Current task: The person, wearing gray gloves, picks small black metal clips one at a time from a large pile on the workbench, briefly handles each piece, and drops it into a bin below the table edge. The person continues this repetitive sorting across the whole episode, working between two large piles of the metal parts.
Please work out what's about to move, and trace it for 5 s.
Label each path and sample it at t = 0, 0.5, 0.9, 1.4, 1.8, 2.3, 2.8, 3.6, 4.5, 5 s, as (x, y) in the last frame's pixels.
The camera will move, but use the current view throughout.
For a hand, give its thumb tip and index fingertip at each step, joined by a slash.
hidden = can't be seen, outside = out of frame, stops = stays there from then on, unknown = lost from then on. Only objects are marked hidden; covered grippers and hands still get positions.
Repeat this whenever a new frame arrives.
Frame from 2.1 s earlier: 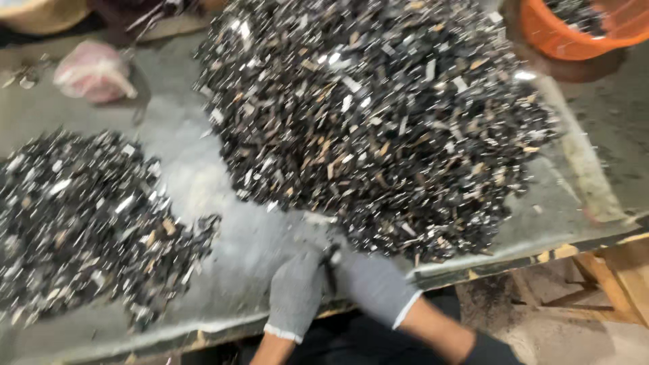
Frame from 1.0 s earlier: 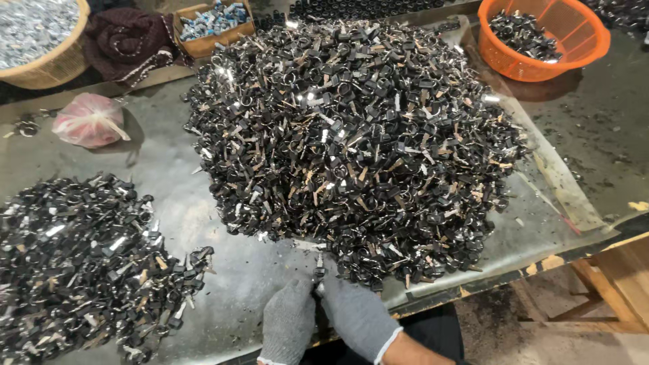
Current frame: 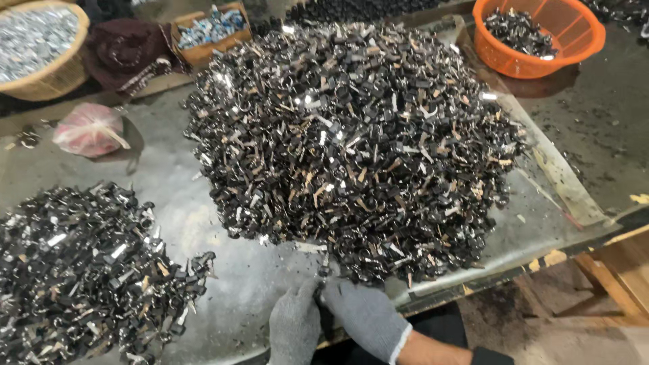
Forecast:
left hand: (309, 298)/(314, 279) (311, 303)/(315, 283) (314, 307)/(318, 282) (311, 300)/(311, 282) (316, 305)/(313, 304) (321, 308)/(319, 307) (320, 299)/(322, 289) (315, 303)/(316, 291) (312, 304)/(313, 294) (316, 299)/(316, 282)
right hand: (336, 303)/(335, 285) (329, 312)/(324, 299) (337, 307)/(330, 288) (322, 304)/(331, 290) (350, 312)/(342, 289) (336, 298)/(339, 282) (347, 306)/(343, 286) (343, 301)/(342, 285) (340, 315)/(349, 304) (343, 307)/(343, 287)

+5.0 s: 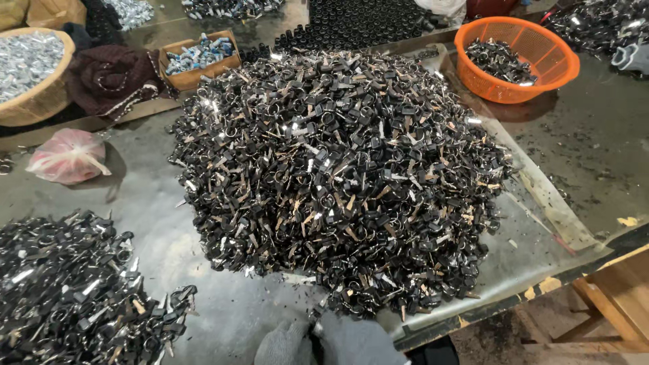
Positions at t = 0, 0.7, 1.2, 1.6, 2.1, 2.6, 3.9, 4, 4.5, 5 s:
small metal trimming blade: (317, 327) (321, 326) (309, 331) (318, 313) (325, 326) (318, 324) (336, 341) (329, 350) (325, 320) (321, 317)
left hand: (307, 330)/(307, 312) (304, 339)/(300, 311) (303, 343)/(305, 316) (304, 337)/(302, 318) (307, 348)/(302, 342) (307, 341)/(301, 348) (299, 316)/(301, 309) (310, 313)/(321, 294) (305, 324)/(305, 309) (306, 327)/(307, 322)
right hand: (335, 339)/(335, 317) (330, 338)/(335, 319) (331, 342)/(330, 329) (331, 331)/(334, 315) (325, 342)/(330, 326) (337, 330)/(333, 303) (344, 360)/(349, 341) (343, 362)/(347, 350) (327, 335)/(332, 315) (335, 321)/(330, 293)

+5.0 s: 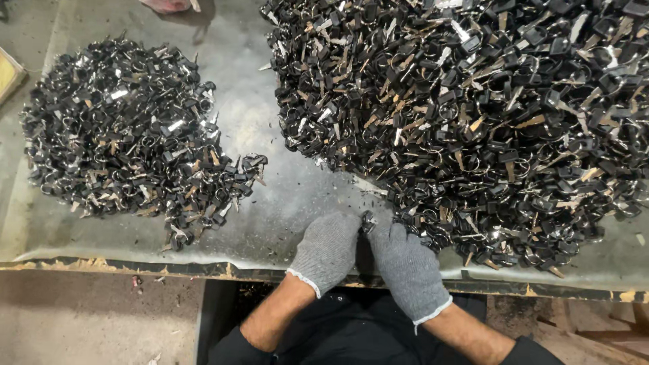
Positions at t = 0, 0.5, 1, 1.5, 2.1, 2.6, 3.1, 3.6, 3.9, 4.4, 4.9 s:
black-headed keys on a ring: (367, 219) (362, 219) (365, 221) (364, 219) (359, 219) (359, 219) (362, 214) (364, 229) (365, 227) (359, 225) (334, 218)
left hand: (352, 234)/(353, 230) (356, 235)/(357, 223) (351, 244)/(353, 232) (351, 241)/(352, 237) (344, 239)/(345, 231) (347, 238)/(348, 231) (348, 241)/(353, 219) (352, 247)/(348, 247) (354, 247)/(349, 249) (352, 243)/(343, 242) (329, 231)/(323, 237)
right hand: (381, 239)/(387, 214) (373, 247)/(380, 208) (376, 252)/(379, 221) (372, 244)/(386, 213) (363, 249)/(378, 215) (367, 240)/(380, 204) (360, 246)/(371, 231) (370, 250)/(379, 238) (371, 249)/(385, 212) (372, 254)/(383, 215) (371, 253)/(376, 222)

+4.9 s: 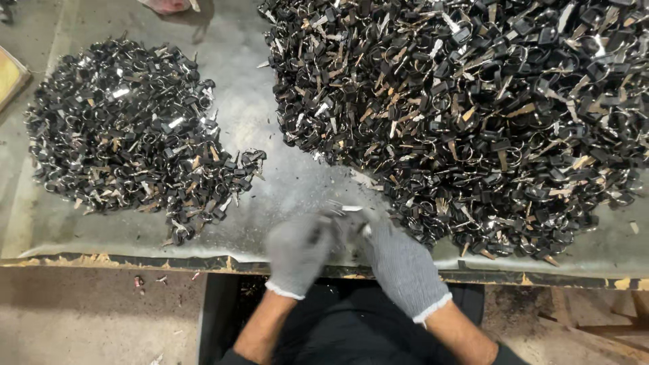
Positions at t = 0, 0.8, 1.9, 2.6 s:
black-headed keys on a ring: hidden (383, 220) (356, 219) (357, 219)
small metal trimming blade: (365, 230) hidden (368, 229) (371, 218)
left hand: (328, 226)/(322, 232) (377, 238)/(376, 225) (350, 237)/(351, 227) (347, 236)/(346, 217)
right hand: (370, 247)/(374, 216) (380, 262)/(382, 256) (367, 250)/(372, 224) (372, 228)/(384, 222)

